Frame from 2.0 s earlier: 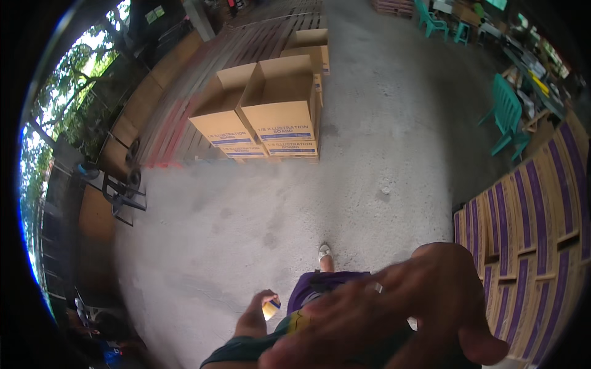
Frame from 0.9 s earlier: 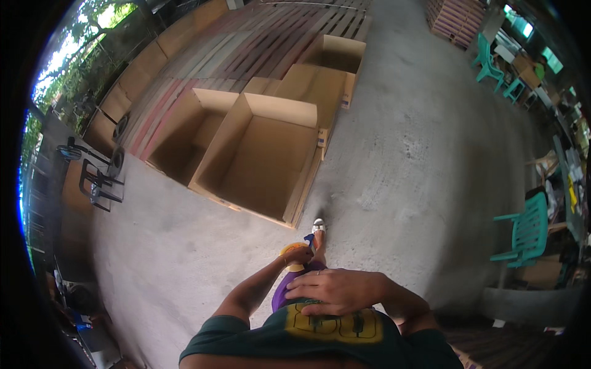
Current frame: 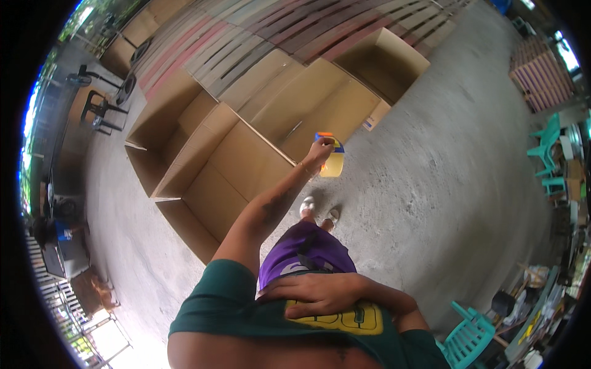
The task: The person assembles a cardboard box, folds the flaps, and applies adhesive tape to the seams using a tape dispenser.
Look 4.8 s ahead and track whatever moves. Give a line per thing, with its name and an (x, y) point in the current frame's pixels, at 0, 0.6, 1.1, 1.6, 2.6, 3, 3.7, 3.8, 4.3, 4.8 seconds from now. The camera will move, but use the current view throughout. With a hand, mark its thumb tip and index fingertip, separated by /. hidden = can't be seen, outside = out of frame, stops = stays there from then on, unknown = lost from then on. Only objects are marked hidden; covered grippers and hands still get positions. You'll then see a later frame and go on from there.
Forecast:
blue and orange tape dispenser with tape roll: (331, 155) (319, 127) stops
brown cardboard box with flaps: (226, 183) (226, 183) (226, 188) (231, 187) (241, 209) (245, 210) (252, 216) (252, 214) (250, 206) (241, 210)
left hand: (333, 146)/(335, 142) (332, 147)/(335, 141) (210, 238)/(188, 236) (212, 257)/(212, 257) (203, 264)/(202, 262) (207, 238)/(200, 228) (218, 273)/(226, 264) (221, 275)/(226, 264) (223, 255)/(208, 247) (217, 171)/(208, 161)
right hand: (286, 317)/(262, 298) (320, 205)/(302, 192) (282, 164)/(287, 153) (293, 160)/(298, 162) (308, 227)/(315, 225) (267, 212)/(270, 205) (317, 233)/(300, 233) (318, 236)/(301, 233) (300, 228)/(318, 220) unknown

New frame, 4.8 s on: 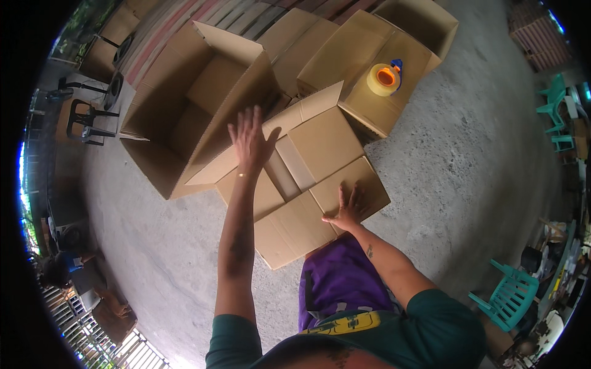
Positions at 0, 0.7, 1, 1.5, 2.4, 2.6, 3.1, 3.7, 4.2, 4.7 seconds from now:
brown cardboard box with flaps: (300, 187) (301, 186) (296, 189) (287, 187) (289, 187) (291, 191) (303, 182) (311, 177) (315, 174) (312, 179)
left hand: (279, 134)/(263, 121) (320, 197)/(308, 177) (293, 144)/(278, 137) (294, 147)/(278, 140) (208, 226)/(220, 216) (227, 222)/(230, 226) (317, 208)/(307, 192) (314, 207)/(303, 192) (301, 174)/(284, 155) (289, 232)/(282, 208)

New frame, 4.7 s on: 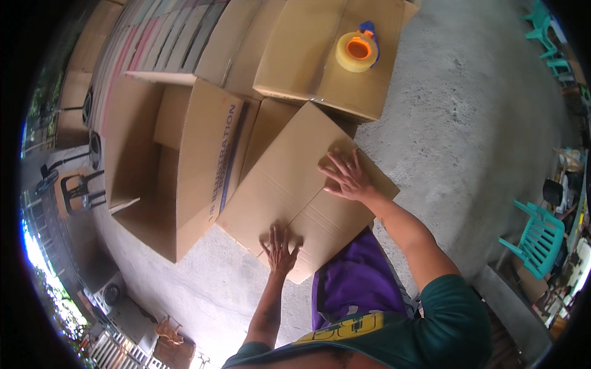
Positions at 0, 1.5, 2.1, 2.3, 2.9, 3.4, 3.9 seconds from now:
blue and orange tape dispenser with tape roll: (357, 49) (357, 49) (349, 47) (364, 68) (338, 183) (340, 181) (336, 184)
brown cardboard box with flaps: (307, 192) (311, 188) (328, 180) (329, 186) (320, 185) stops
left hand: (302, 246)/(287, 227) (311, 210)/(292, 196) (373, 61)/(370, 40) (358, 83)/(362, 61) (331, 191)/(335, 174) (333, 189)/(336, 172) (338, 192)/(337, 173)
right hand: (327, 190)/(321, 167) (350, 163)/(343, 150) (349, 164)/(342, 155) (350, 161)/(344, 154) (356, 151)/(353, 154) (345, 155)/(343, 161) (376, 128)/(375, 131)

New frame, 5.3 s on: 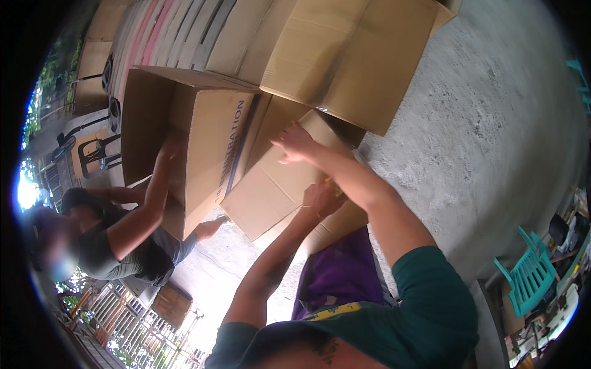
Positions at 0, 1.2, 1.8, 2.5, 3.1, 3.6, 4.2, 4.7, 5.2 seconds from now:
blue and orange tape dispenser with tape roll: (334, 189) (310, 194) (312, 182) (313, 189) (259, 243) (242, 254) (271, 261) (289, 249) (302, 261)
brown cardboard box with flaps: (295, 187) (290, 209) (289, 204) (292, 205) (289, 209) (273, 222) (280, 212) (279, 216) (294, 201)
left hand: (346, 195)/(341, 175) (319, 181)/(328, 171) (337, 193)/(331, 178) (332, 193)/(326, 185) (270, 245)/(270, 233) (249, 261)/(248, 247) (272, 259)/(266, 254) (289, 255)/(297, 251) (301, 251)/(310, 252)
right hand: (285, 161)/(277, 142) (277, 189)/(257, 164) (280, 176)/(259, 156) (280, 182)/(257, 162) (276, 193)/(253, 172) (278, 255)/(262, 241) (281, 239)/(282, 224) (369, 198)/(383, 198) (379, 171)/(386, 169)

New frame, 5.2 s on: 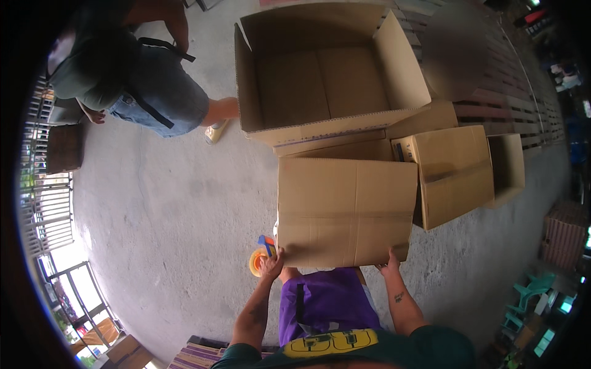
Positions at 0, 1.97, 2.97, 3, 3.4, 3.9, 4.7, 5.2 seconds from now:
blue and orange tape dispenser with tape roll: (263, 257) (195, 331) (156, 321) (157, 319) (141, 295) (114, 276) (95, 262) (84, 264)
brown cardboard box with flaps: (346, 212) (130, 159) hidden hidden hidden hidden hidden hidden
left hand: (282, 250)/(277, 255) (192, 330)/(189, 328) (152, 319)/(154, 317) (153, 318)/(156, 316) (139, 295)/(142, 292) (112, 275)/(116, 274) (93, 261)/(96, 261) (82, 263)/(85, 264)
right hand: (392, 245)/(389, 248) (151, 267)/(153, 266) (127, 268)/(129, 267) (125, 266)/(128, 266) (109, 237)/(111, 238) (94, 225)/(95, 225) (72, 221)/(73, 221) (69, 227)/(70, 227)

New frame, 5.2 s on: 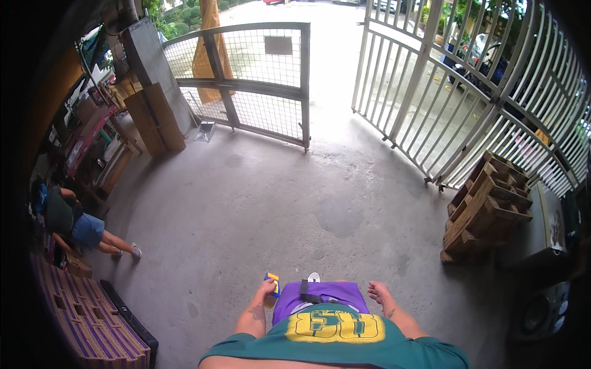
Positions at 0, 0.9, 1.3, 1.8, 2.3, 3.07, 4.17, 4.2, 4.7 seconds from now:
blue and orange tape dispenser with tape roll: (272, 287) (303, 192) (307, 130) (321, 147) (320, 125) outside outside stops
white barred metal gate: (402, 78) (402, 78) (402, 78) (397, 53) (381, 50) (372, 23) (386, 20) (387, 20) (378, 12)
left hand: (277, 284)/(275, 278) (308, 188)/(308, 190) (307, 128)/(306, 128) (323, 142)/(318, 147) (321, 122)/(317, 124) (349, 6)/outside (354, 3)/outside stops
right hand: (369, 283)/(368, 284) (387, 121)/(387, 123) (400, 54)/(402, 56) (425, 31)/(424, 32) (422, 30)/(423, 35) (408, 19)/(408, 25) (399, 9)/(402, 14) (400, 7)/(403, 14) (406, 5)/(409, 10)

